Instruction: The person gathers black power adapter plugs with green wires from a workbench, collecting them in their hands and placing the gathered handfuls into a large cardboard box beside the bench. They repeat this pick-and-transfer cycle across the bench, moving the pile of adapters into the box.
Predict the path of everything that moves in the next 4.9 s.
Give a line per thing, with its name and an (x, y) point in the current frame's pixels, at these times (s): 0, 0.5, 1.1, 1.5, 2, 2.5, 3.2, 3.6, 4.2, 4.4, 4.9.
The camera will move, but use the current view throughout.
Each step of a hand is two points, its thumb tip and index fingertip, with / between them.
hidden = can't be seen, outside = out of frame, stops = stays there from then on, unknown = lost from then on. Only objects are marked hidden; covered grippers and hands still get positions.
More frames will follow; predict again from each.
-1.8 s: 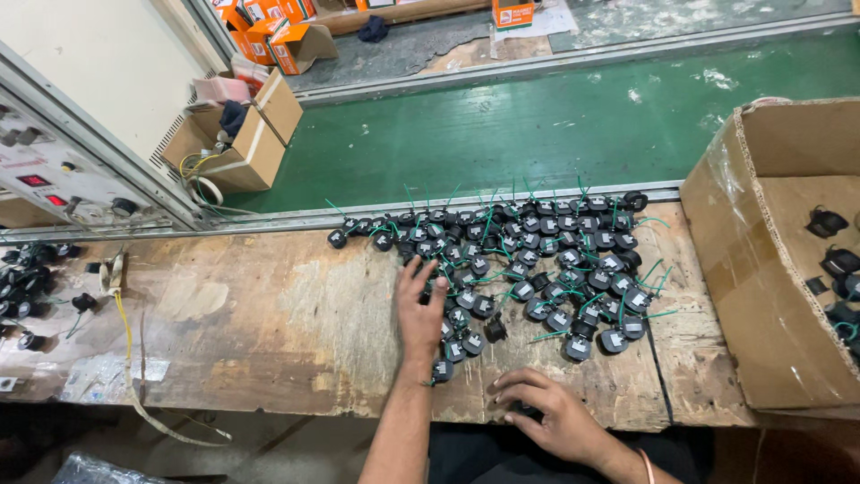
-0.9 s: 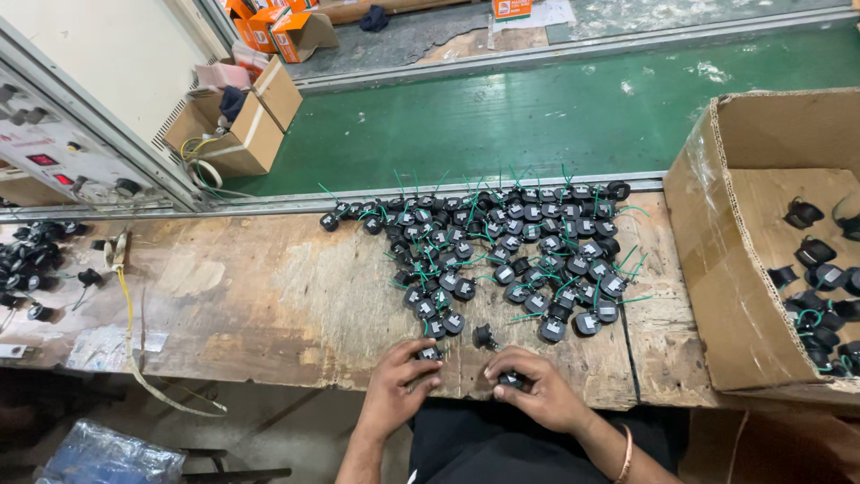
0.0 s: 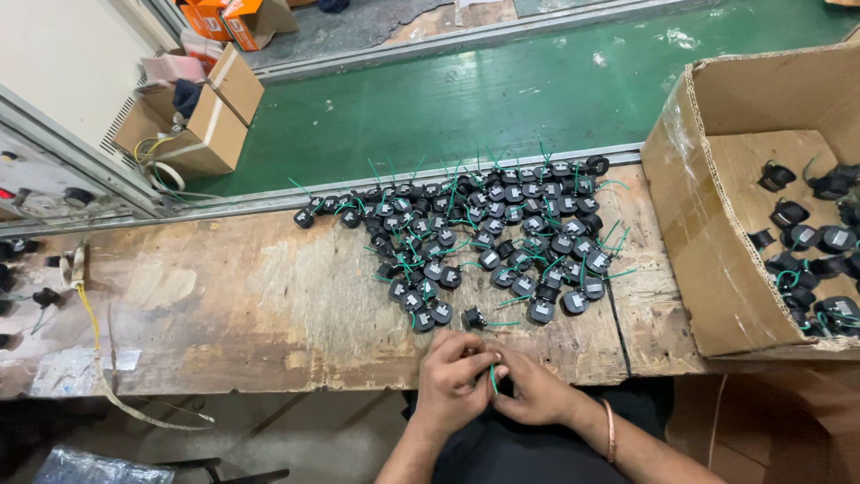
black adapter with green wire: (504, 386) (514, 377) (514, 384) (519, 370) (520, 381) hidden hidden hidden hidden hidden (505, 363)
black adapter with green wire: (484, 375) (499, 376) (499, 379) (505, 362) hidden hidden hidden hidden hidden hidden hidden
black adapter with green wire: (411, 301) (411, 301) (411, 301) (377, 329) (500, 375) (511, 382) (519, 382) (516, 381) (519, 386) (522, 385) (541, 350)
black adapter with green wire: (426, 289) (426, 289) (426, 289) (426, 289) (426, 289) (426, 289) (494, 369) (491, 370) (492, 383) (494, 382) (519, 346)
black adapter with green wire: (399, 290) (399, 290) (399, 290) (399, 290) (399, 290) (399, 290) (399, 290) (399, 290) (399, 290) (389, 301) (436, 356)
left hand: (498, 371)/(493, 357) (491, 382)/(489, 371) (397, 334)/(400, 318) (370, 327)/(369, 317) (483, 377)/(480, 366) (428, 319)/(419, 312) (477, 346)/(481, 341) (489, 376)/(475, 366) (394, 324)/(383, 300) (399, 318)/(395, 305) (419, 351)/(414, 341)
right hand: (492, 394)/(479, 353) (487, 396)/(486, 368) (491, 394)/(478, 364) (492, 386)/(478, 338) (490, 399)/(485, 362) (487, 408)/(498, 384) (494, 401)/(489, 346) (491, 397)/(485, 362) (494, 406)/(484, 377) (496, 405)/(485, 376) (519, 369)/(502, 345)

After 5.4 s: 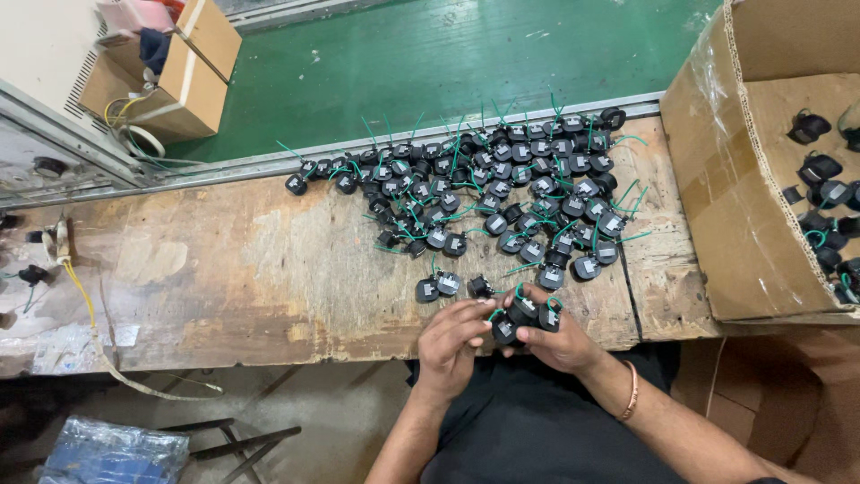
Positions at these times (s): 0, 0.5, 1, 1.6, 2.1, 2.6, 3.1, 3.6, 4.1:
black adapter with green wire: (550, 319) (550, 323) (552, 312) (553, 312) (552, 318) (536, 313) (539, 315) (535, 319) (593, 325)
black adapter with green wire: (504, 329) (502, 336) (504, 310) (503, 302) (499, 317) hidden hidden hidden hidden
black adapter with green wire: (427, 290) (427, 290) (418, 290) (510, 330) (509, 344) hidden hidden hidden hidden
black adapter with green wire: (447, 284) (447, 284) (447, 284) (447, 284) (447, 284) (471, 350) (506, 326) (520, 333) (562, 341)
left hand: (488, 334)/(487, 323) (461, 314)/(446, 306) (426, 298)/(415, 286) (490, 333)/(489, 323) (424, 289)/(412, 271) (461, 315)/(455, 310) (495, 324)/(490, 314) (515, 314)/(511, 314) (430, 292)/(426, 285)
right hand: (520, 333)/(509, 302) (522, 342)/(509, 312) (533, 324)/(513, 287) (527, 329)/(519, 290) (525, 337)/(511, 306) (534, 327)/(498, 293) (514, 346)/(506, 297) (522, 352)/(499, 296) (584, 359)/(557, 296)

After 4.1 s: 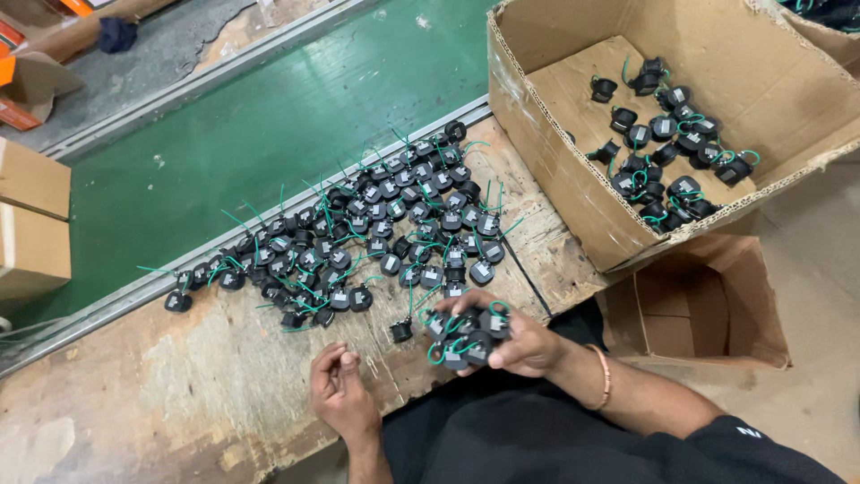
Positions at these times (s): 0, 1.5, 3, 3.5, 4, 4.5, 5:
black adapter with green wire: (402, 331) hidden (438, 339) (451, 338) (448, 345) (452, 335) hidden
black adapter with green wire: (360, 298) (360, 298) hidden hidden (431, 352) (437, 342) (442, 332)
left hand: (354, 349)/(348, 343) (409, 330)/(399, 317) (377, 308)/(371, 295) (420, 340)/(425, 323) (434, 350)/(411, 353) (396, 349)/(383, 333) (316, 336)/(307, 334)
right hand: (498, 359)/(459, 309) (525, 371)/(501, 356) (441, 353)/(417, 334) (446, 359)/(428, 329) (435, 365)/(423, 342) (435, 355)/(428, 332) (438, 350)/(420, 341)

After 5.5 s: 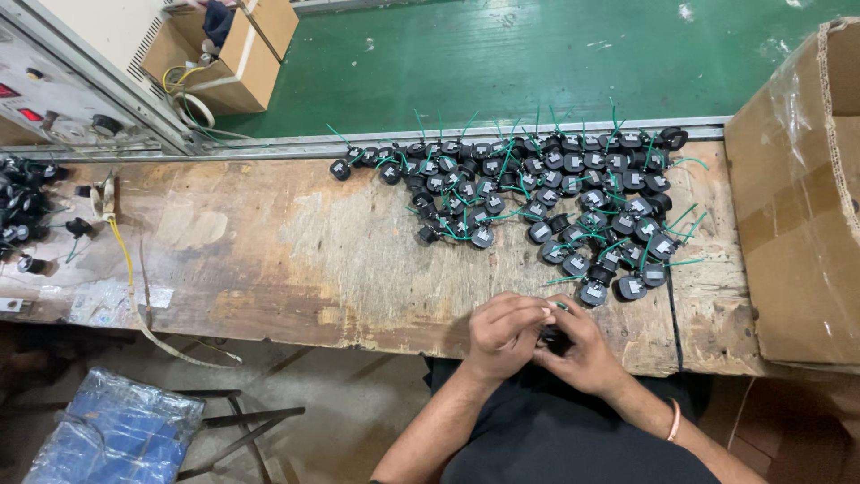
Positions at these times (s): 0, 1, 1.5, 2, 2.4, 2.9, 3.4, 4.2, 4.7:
black adapter with green wire: (490, 274) (546, 322) (578, 300) (595, 313) (578, 325) (570, 340) (561, 348) stops
black adapter with green wire: (427, 234) (427, 234) (426, 241) (425, 248) (477, 283) (546, 331) (535, 338) stops
left hand: (543, 312)/(544, 311) (549, 314)/(533, 306) (455, 244)/(444, 232) (423, 239)/(422, 231) (555, 298)/(567, 296) (549, 322)/(531, 319) (488, 321)/(450, 310) (478, 321)/(443, 294) (502, 427)/(419, 441)
right hand: (532, 353)/(535, 312) (540, 332)/(548, 299) (575, 313)/(579, 281) (561, 317)/(563, 301) (545, 330)/(546, 292) (540, 342)/(543, 310) (530, 351)/(527, 327) stops

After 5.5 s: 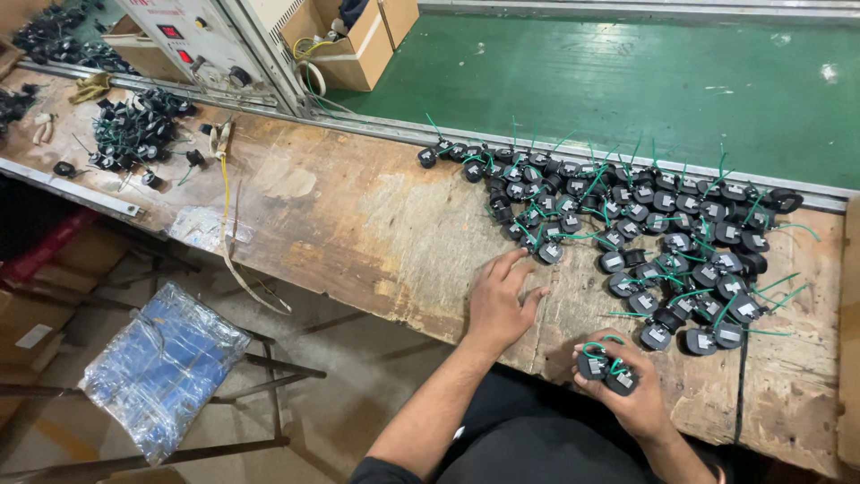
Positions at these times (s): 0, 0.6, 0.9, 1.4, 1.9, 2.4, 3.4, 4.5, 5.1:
black adapter with green wire: (621, 379) (605, 390) (604, 392) (610, 389) (616, 386) (622, 382) (638, 364) (643, 363) (635, 376)
black adapter with green wire: (593, 363) (575, 375) (577, 376) (582, 374) (587, 372) (592, 370) (616, 346) (626, 337) (619, 349)
black adapter with green wire: (550, 251) (550, 251) (550, 251) (550, 251) (550, 251) (550, 251) (538, 273) stops
black adapter with green wire: (513, 231) (513, 231) (513, 231) (513, 231) (513, 231) (513, 231) hidden (614, 359) (596, 362)
left hand: (543, 291)/(531, 270) (565, 319)/(551, 269) outside/(589, 436) (647, 476)/outside (605, 442)/(675, 455) (549, 293)/(537, 259) (528, 261)/(535, 247) (600, 341)/(617, 334) (548, 315)/(543, 305)
right hand: (577, 382)/(580, 352) (568, 390)/(569, 362) (571, 395)/(567, 364) (577, 389)/(571, 364) (582, 399)/(578, 376) (578, 389)/(580, 361) (622, 365)/(612, 332) (616, 364)/(612, 331) (601, 380)/(603, 340)

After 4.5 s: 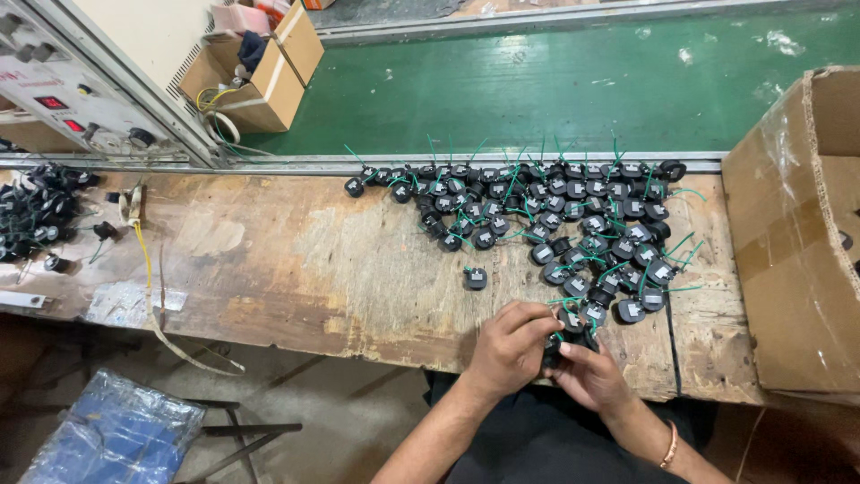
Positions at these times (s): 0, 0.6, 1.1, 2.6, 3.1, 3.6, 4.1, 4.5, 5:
black adapter with green wire: (570, 320) (565, 333) (570, 322) (567, 316) (555, 307) (565, 310) (574, 317) hidden hidden
black adapter with green wire: (476, 278) (476, 278) (492, 312) (537, 345) (527, 338) hidden hidden hidden hidden
black adapter with green wire: (552, 346) (540, 353) (541, 326) (533, 322) (524, 315) hidden hidden hidden hidden
black adapter with green wire: (435, 229) (435, 229) (435, 229) (433, 228) (484, 298) (519, 317) (557, 337) hidden hidden
left hand: (542, 331)/(554, 320) (494, 316)/(487, 307) (480, 301)/(480, 291) (436, 255)/(436, 234) (478, 285)/(482, 278) (548, 334)/(547, 322) (535, 335)/(526, 323) (422, 288)/(406, 274) (450, 252)/(418, 226)
right hand: (566, 347)/(556, 317) (554, 366)/(549, 327) (562, 350)/(556, 309) (557, 346)/(551, 302) (561, 339)/(545, 291) (553, 341)/(552, 293) (554, 353)/(562, 302) (691, 339)/(730, 283) unknown

